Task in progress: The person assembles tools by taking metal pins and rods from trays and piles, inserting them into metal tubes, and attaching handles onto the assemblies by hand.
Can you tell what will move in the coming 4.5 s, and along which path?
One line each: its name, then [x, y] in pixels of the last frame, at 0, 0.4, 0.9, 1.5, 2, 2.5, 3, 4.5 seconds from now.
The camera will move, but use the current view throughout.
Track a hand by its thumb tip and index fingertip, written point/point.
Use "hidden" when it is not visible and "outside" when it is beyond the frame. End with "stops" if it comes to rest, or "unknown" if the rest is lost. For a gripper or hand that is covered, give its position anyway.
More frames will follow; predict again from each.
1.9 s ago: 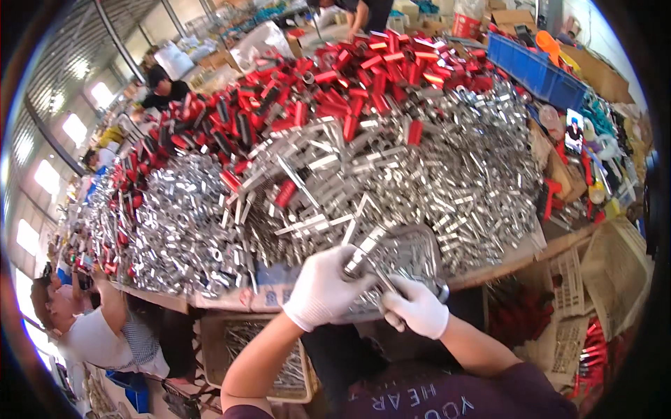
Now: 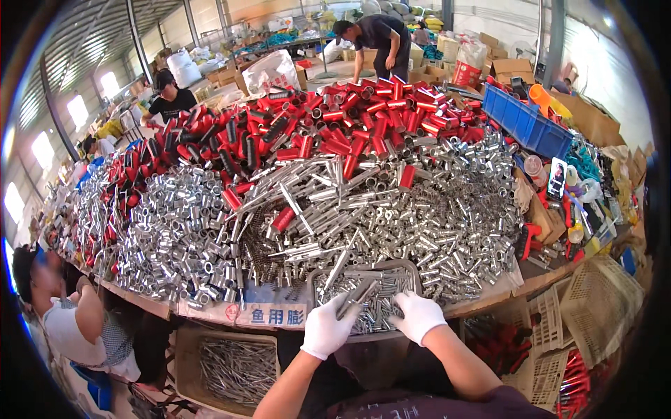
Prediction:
long steel tube: [362, 296] [362, 294] [370, 309] [381, 310] [402, 288] [399, 303] [380, 317] [392, 335]
steel inner rod: [351, 296] [355, 293] [364, 309] hidden hidden hidden hidden hidden
red metal sleeve: [283, 219] [283, 219] [283, 219] [283, 219] [283, 219] [318, 242] [352, 264] [377, 292]
left hand: [361, 308]/[349, 297] [358, 308]/[346, 294] [370, 321]/[363, 307] [378, 321]/[374, 302] [395, 307]/[386, 296] [274, 225]/[274, 203] [342, 273]/[341, 246] [296, 288]/[285, 285]
right hand: [394, 311]/[399, 302] [399, 303]/[401, 301] [387, 309]/[390, 307] [377, 312]/[373, 303] [410, 283]/[386, 279] [410, 276]/[391, 286] [374, 298]/[361, 312] [381, 293]/[372, 309]

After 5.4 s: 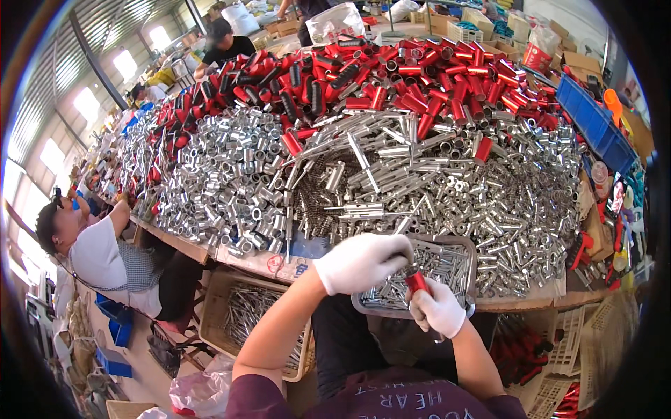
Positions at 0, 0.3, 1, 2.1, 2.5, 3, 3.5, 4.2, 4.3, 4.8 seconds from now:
long steel tube: [431, 323] [433, 322] [433, 329] hidden hidden hidden [432, 357] [438, 351] [437, 353] [433, 357]
red metal sleeve: [417, 286] [424, 279] [424, 290] [417, 304] [428, 322] [422, 314] [438, 318] [432, 307] [427, 307] [429, 315]
red and black pistol-grip handle: hidden hidden [313, 98] [386, 269] [392, 275] [382, 266] [398, 259] [413, 262] [408, 264] [419, 263]
left hand: [401, 263]/[403, 258] [417, 257]/[399, 255] [321, 107]/[300, 100] [389, 258]/[365, 264] [413, 273]/[390, 259] [390, 256]/[364, 254] [398, 248]/[396, 234] [427, 264]/[408, 253] [422, 264]/[395, 258] [421, 274]/[416, 254]
right hand: [413, 294]/[411, 298] [420, 293]/[415, 297] [419, 307]/[412, 307] [400, 312]/[415, 303] [407, 329]/[398, 337] [398, 320]/[404, 313] [415, 319]/[400, 327] [417, 315]/[415, 326] [414, 313]/[413, 323] [428, 316]/[412, 330]

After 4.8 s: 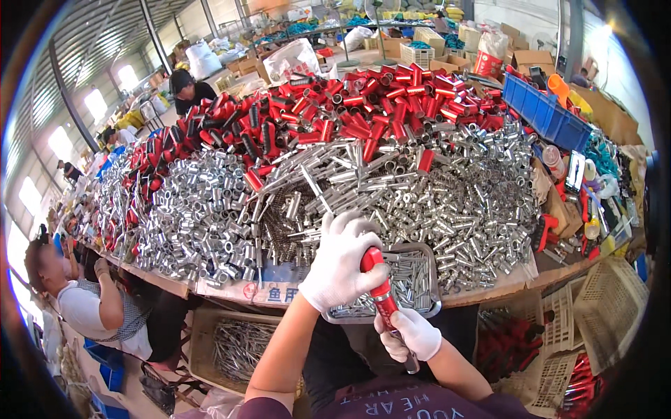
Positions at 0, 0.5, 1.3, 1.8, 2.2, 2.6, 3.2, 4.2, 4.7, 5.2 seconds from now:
red metal sleeve: [388, 310] [398, 301] [398, 313] [399, 295] [384, 304] [388, 289] [382, 292] [387, 288] [392, 327] [402, 295]
red and black pistol-grip handle: [373, 267] [408, 240] [342, 287] [372, 262] [361, 265] [366, 269] [356, 263] [367, 226] [377, 278] [377, 227]
left hand: [376, 276]/[369, 259] [388, 209]/[399, 217] [315, 225]/[357, 274] [374, 252]/[350, 267] [363, 265]/[342, 265] [350, 257]/[336, 267] [349, 258]/[334, 266] [379, 237]/[363, 244] [324, 274]/[377, 248] [379, 229]/[378, 222]
right hand: [391, 313]/[380, 330] [399, 305]/[387, 320] [416, 308]/[386, 335] [395, 305]/[396, 306] [385, 304]/[377, 319] [384, 294]/[388, 292] [381, 297]/[378, 305] [380, 291]/[379, 308] [413, 322]/[392, 337] [389, 303]/[389, 303]

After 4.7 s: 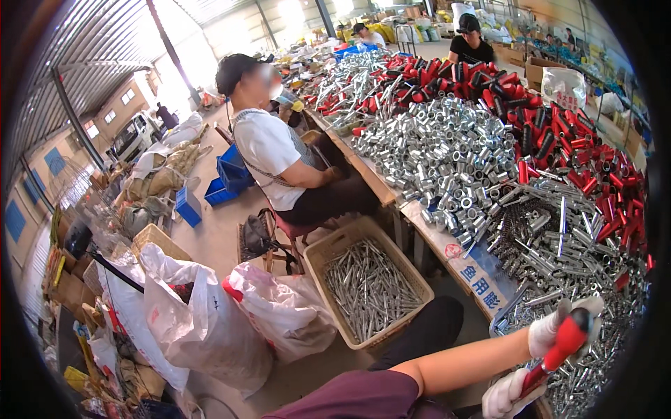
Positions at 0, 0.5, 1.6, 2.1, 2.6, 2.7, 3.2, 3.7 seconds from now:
long steel tube: hidden hidden hidden [511, 393] [542, 371] [547, 350] [548, 345] [543, 351]
red metal sleeve: [533, 378] [538, 362] [528, 362] [539, 364] [580, 372] [566, 384] [560, 381] [562, 379]
red and black pistol-grip handle: [570, 335] [583, 299] [584, 304] [594, 317] hidden [572, 402] [562, 403] [570, 395]
short steel nozzle: hidden hidden hidden hidden hidden hidden [532, 290] [532, 327]
left hand: [563, 303]/[588, 315] [592, 303]/[588, 297] [593, 306]/[593, 298] [597, 306]/[588, 326] [529, 283]/[521, 274] [529, 280]/[522, 271] [529, 285]/[529, 281] [527, 320]/[529, 316]
right hand: [548, 385]/[521, 385] [527, 359]/[526, 359] [506, 373]/[503, 386] [515, 390]/[501, 397] [565, 365]/[541, 368] [564, 354]/[547, 336] [559, 348]/[551, 331] [553, 351]/[545, 336]

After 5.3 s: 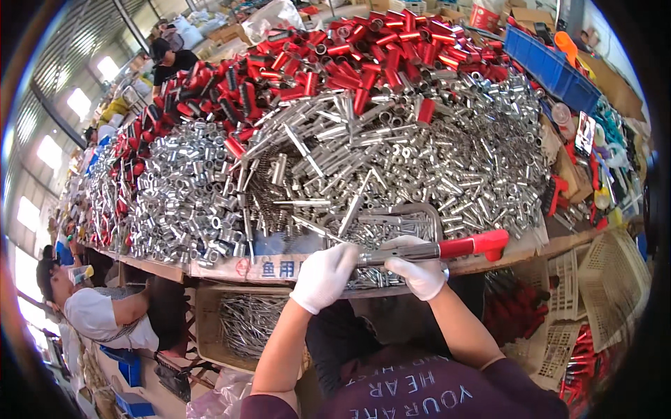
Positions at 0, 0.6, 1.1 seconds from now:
left hand: [350, 266]/[351, 250] [362, 259]/[360, 221] [373, 278]/[357, 218]

